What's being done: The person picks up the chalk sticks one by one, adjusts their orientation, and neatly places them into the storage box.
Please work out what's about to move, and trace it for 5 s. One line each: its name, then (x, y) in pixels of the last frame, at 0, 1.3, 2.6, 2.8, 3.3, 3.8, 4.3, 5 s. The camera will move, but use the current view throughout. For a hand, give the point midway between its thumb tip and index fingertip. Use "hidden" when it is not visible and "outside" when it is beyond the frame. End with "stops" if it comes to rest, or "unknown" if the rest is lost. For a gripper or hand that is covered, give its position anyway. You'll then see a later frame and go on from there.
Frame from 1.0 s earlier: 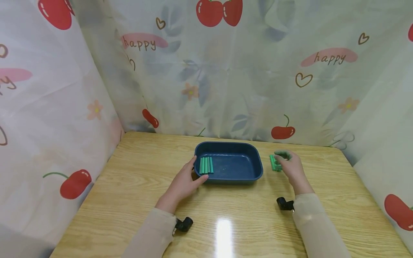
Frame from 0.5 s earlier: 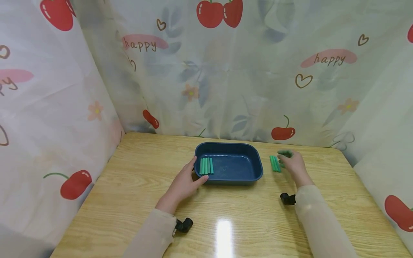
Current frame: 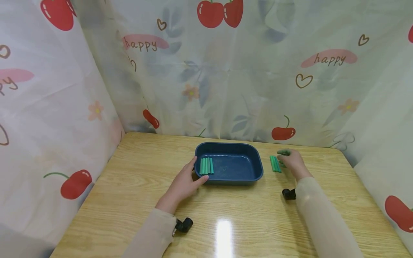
teal-green chalk stick: (278, 164) (279, 164) (280, 168) (280, 168) (279, 167) (273, 161) (264, 155) (245, 152)
right hand: (275, 153) (275, 158) (276, 161) (275, 161) (275, 158) (270, 154) (260, 148) (243, 145)

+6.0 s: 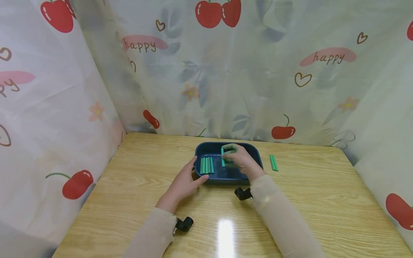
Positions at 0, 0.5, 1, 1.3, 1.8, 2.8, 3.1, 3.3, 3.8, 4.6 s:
teal-green chalk stick: (223, 157) (219, 161) (218, 163) (215, 165) stops
right hand: (222, 151) (218, 155) (217, 158) (216, 158) (217, 156) (226, 153) (232, 151) (237, 151) (251, 149) (270, 150)

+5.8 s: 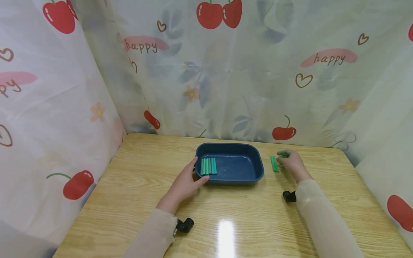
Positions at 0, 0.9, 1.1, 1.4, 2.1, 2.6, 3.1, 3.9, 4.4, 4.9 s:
green chalk stick: (276, 164) (276, 164) (276, 164) (277, 165) (278, 169) (278, 169) (275, 167) (262, 158) (249, 155) (236, 155)
right hand: (275, 154) (273, 156) (272, 157) (273, 158) (274, 162) (274, 160) (271, 158) (259, 151) (247, 149) (235, 149)

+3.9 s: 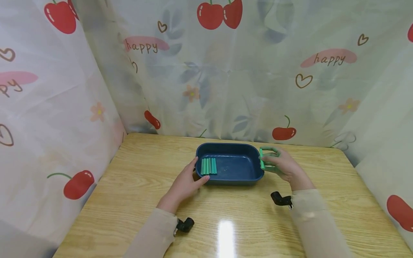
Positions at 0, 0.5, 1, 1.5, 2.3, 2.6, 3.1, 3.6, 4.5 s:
green chalk stick: (262, 158) (249, 155) (236, 155) (227, 157) (221, 163) (220, 164) stops
right hand: (259, 151) (247, 149) (235, 149) (226, 151) (220, 157) (219, 158) (220, 159) (221, 158) (230, 153)

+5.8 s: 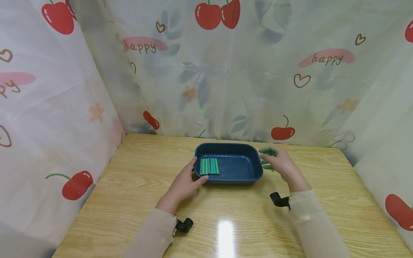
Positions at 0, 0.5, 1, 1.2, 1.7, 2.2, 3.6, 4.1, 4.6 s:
right hand: (258, 152) (263, 153) (265, 154) (265, 154) (269, 155) (268, 156) (269, 161) (268, 160) (266, 158)

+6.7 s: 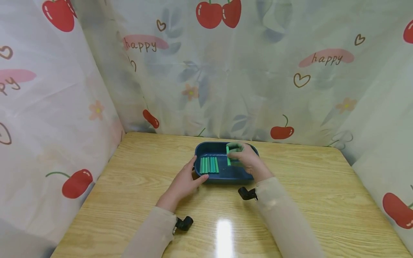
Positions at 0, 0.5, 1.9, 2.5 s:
green chalk stick: (228, 156) (224, 160) (219, 165) (219, 165)
right hand: (227, 149) (222, 154) (221, 158) (225, 156)

